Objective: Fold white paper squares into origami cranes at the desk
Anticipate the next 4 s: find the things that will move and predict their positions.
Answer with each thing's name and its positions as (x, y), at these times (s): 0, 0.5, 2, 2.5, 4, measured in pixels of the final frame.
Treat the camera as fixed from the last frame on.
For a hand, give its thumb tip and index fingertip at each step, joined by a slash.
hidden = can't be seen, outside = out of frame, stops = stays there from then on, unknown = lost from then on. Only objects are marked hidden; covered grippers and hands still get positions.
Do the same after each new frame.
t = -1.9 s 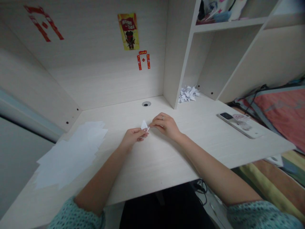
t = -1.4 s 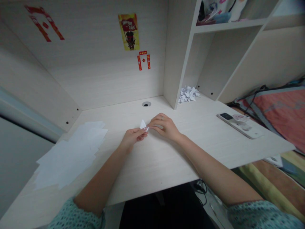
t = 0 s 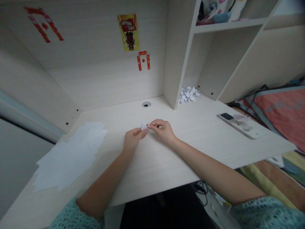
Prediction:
right hand: (148, 127)/(148, 128) (148, 127)/(148, 129) (153, 123)/(149, 119) (153, 125)/(149, 122) (150, 125)/(149, 127)

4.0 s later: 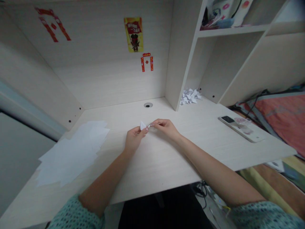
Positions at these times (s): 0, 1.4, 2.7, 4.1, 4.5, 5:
left hand: (148, 129)/(148, 131) (148, 129)/(148, 130) (147, 128)/(147, 130) (148, 129)/(148, 132) (149, 130)/(148, 134) (143, 125)/(143, 123)

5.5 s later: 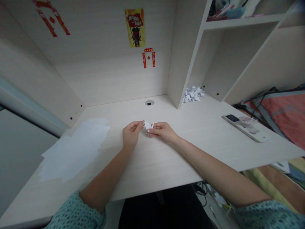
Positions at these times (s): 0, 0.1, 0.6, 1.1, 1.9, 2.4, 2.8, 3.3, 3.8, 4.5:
right hand: (149, 130)/(151, 133) (148, 130)/(152, 134) (149, 128)/(152, 131) (150, 128)/(155, 133) (150, 127)/(153, 131) (151, 125)/(153, 130) (150, 125)/(154, 131) (149, 126)/(153, 131) (149, 125)/(152, 130) (151, 124)/(155, 130)

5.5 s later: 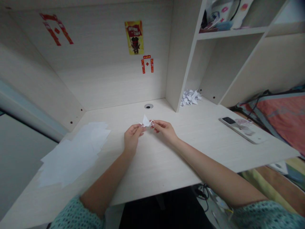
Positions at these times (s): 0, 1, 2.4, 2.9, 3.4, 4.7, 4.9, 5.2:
white origami crane: (146, 122) (141, 123) (149, 128) (150, 127) (147, 129) (149, 129) (150, 129) (151, 128)
left hand: (143, 126)/(142, 127) (142, 126)/(139, 124) (149, 132)/(145, 123) (146, 128)/(146, 128) (150, 132)/(145, 122) (149, 132)/(151, 134) stops
right hand: (153, 124)/(151, 124) (154, 124)/(152, 123) (153, 125)/(150, 125) (153, 126)/(152, 126) (151, 127)/(150, 127) (151, 126)/(154, 131) stops

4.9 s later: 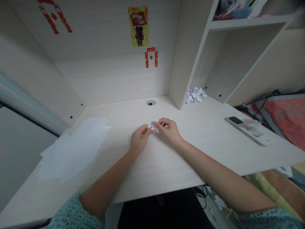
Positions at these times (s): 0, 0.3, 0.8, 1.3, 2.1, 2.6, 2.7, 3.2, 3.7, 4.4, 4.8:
left hand: (152, 129)/(154, 131) (152, 128)/(154, 131) (151, 128)/(153, 131) (151, 128)/(152, 131) (151, 128)/(152, 132) (151, 128)/(151, 132) (150, 127)/(151, 131) (151, 127)/(151, 132) (152, 128)/(153, 132) (150, 128)/(151, 135) (146, 127)/(147, 134)
right hand: (154, 122)/(157, 128) (157, 120)/(159, 128) (158, 119)/(158, 124) (157, 119)/(160, 128) (157, 119)/(160, 129) (157, 119)/(158, 128) (158, 118)/(157, 126) (159, 122)/(153, 117) (159, 122)/(156, 125) (159, 122)/(157, 127) (157, 123)/(156, 130)

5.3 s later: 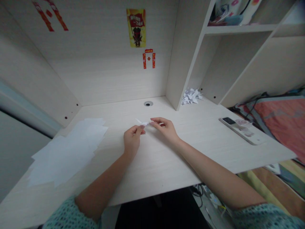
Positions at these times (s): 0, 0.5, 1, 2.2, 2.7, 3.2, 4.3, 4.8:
white origami crane: (144, 124) (146, 126) (146, 127) (199, 129) (199, 132) stops
white paper square: hidden hidden hidden hidden hidden hidden (120, 120) (139, 116)
left hand: (143, 125)/(144, 134) (140, 124)/(139, 121) (137, 123)/(137, 123) (136, 121)/(142, 123) (132, 121)/(141, 126) (138, 124)/(144, 126) (123, 123)/(121, 112) (134, 121)/(129, 114)
right hand: (152, 122)/(151, 120) (152, 123)/(151, 125) (151, 125)/(151, 127) (206, 128)/(205, 127) (152, 121)/(152, 116) (150, 124)/(147, 120) (147, 126)/(145, 121) (150, 123)/(149, 111)

